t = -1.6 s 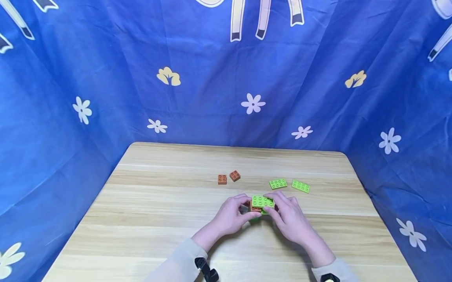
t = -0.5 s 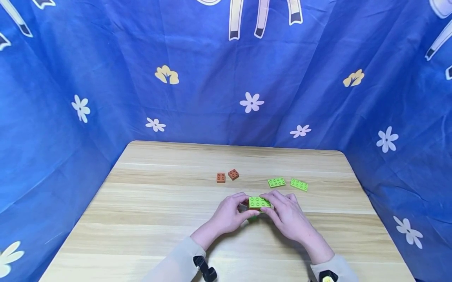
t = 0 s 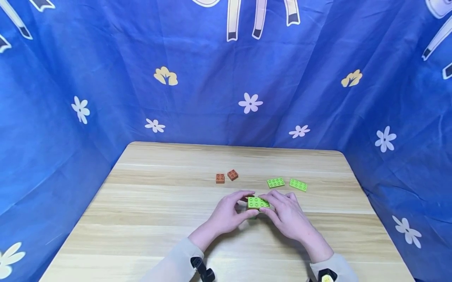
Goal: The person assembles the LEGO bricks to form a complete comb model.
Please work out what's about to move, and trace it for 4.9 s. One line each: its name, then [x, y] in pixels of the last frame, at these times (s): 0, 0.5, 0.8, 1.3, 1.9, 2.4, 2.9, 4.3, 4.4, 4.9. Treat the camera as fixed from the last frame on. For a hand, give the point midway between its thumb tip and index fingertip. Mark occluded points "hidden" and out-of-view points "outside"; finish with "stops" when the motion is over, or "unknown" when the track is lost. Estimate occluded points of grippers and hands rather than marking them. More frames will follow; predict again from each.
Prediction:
left hand: [245, 203] [244, 203] [244, 204] [245, 205] [245, 205] [245, 205] [245, 205] [244, 204] [244, 204] [234, 196]

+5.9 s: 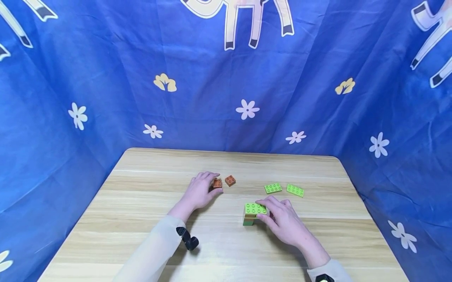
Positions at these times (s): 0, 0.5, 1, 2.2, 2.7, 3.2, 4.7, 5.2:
brown 2x2 LEGO brick: [218, 183] [218, 183] [218, 183] [235, 193] [242, 196] [250, 203] stops
left hand: [209, 182] [210, 183] [210, 184] [230, 194] [237, 198] [244, 204] stops

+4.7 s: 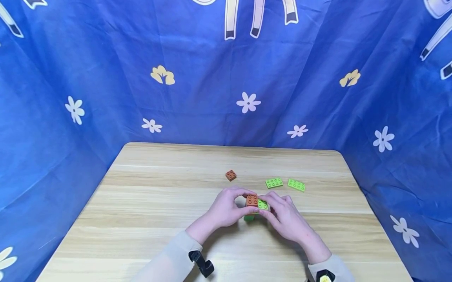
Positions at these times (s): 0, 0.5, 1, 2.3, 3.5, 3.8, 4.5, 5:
right hand: [246, 206] [246, 205] [246, 206] [255, 199] [288, 181] [289, 183] [287, 185] [291, 181]

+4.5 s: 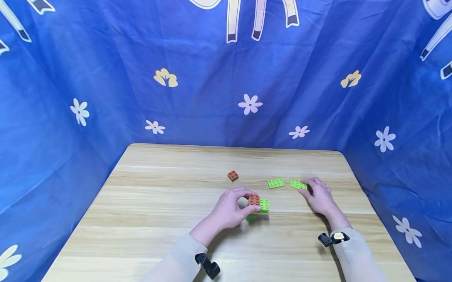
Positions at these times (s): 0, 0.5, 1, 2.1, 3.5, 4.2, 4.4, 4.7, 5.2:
lime green 2x4 LEGO plate: [299, 185] [301, 181] [298, 175] [283, 180] [263, 196] stops
right hand: [289, 186] [293, 181] [288, 175] [271, 180] [251, 197] stops

